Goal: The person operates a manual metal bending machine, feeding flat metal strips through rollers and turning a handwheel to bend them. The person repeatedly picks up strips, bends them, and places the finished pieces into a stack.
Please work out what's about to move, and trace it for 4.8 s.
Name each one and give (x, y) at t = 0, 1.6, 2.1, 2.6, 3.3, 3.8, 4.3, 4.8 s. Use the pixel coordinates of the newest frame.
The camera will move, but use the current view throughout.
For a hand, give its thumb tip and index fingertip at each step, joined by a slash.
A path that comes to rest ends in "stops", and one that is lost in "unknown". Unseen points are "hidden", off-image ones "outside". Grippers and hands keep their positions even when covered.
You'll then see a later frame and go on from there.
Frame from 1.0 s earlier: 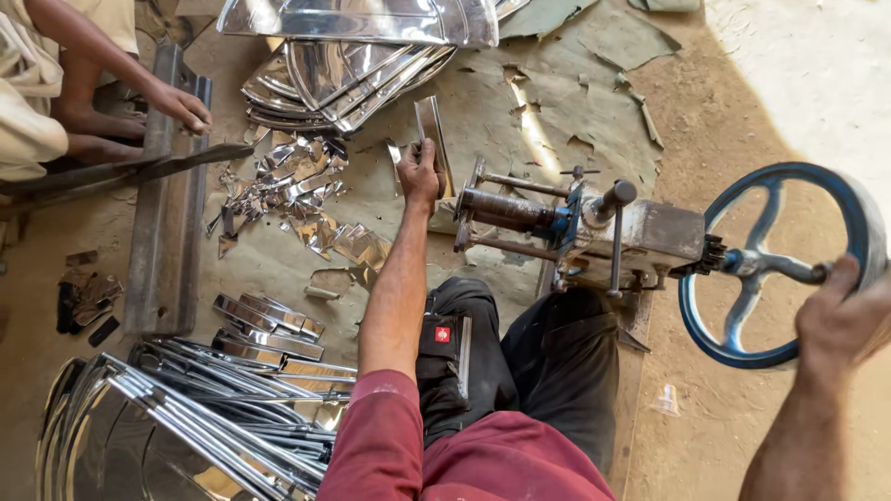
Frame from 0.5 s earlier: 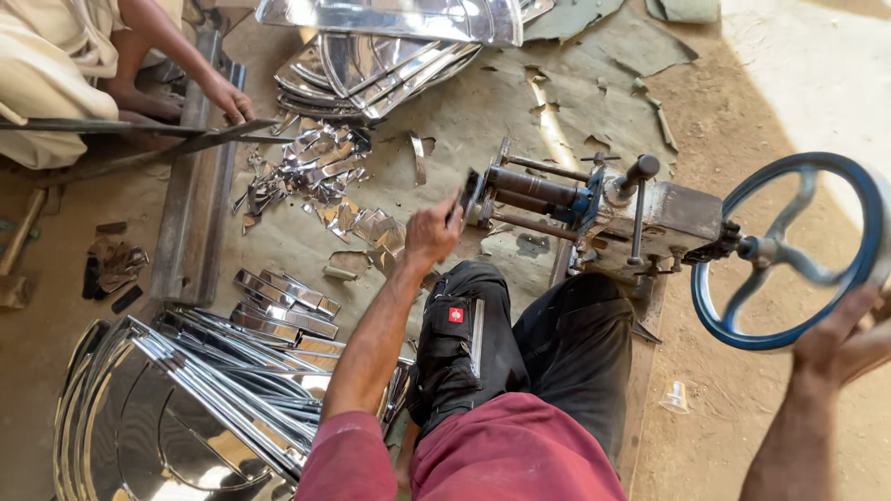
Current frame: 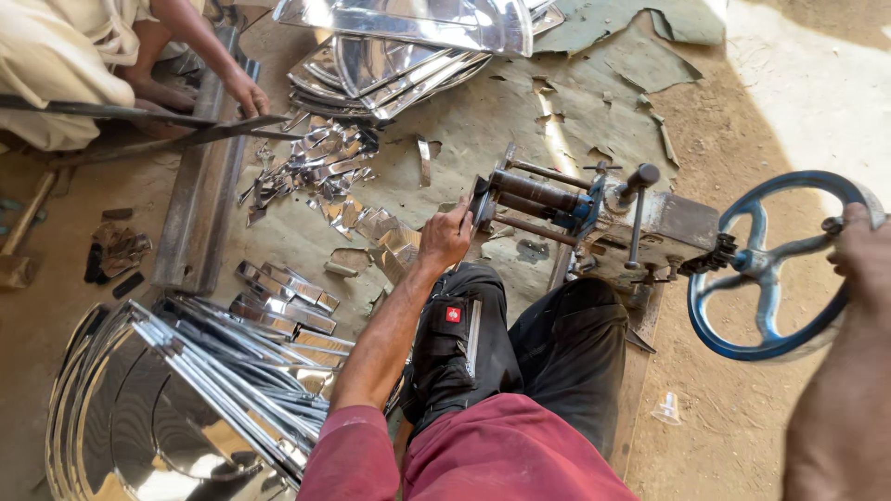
blue spoked handwheel: (782, 264) (751, 273) (751, 273) (777, 264) (790, 263) stops
short shiny metal strip: (477, 202) (280, 297) hidden hidden hidden hidden hidden hidden
short shiny metal strip: hidden (398, 271) (382, 252) (392, 249) (432, 236) (466, 224) (468, 211) (478, 196)
steel adjusting screw lever: (638, 218) (638, 218) (638, 218) (638, 218) (654, 148) stops
left hand: (470, 212)/(469, 193) (297, 286)/(280, 289) (408, 271)/(384, 271) (400, 263)/(393, 270) (431, 246)/(424, 220) (464, 215)/(468, 195) (465, 209)/(461, 192) (473, 183)/(470, 167)

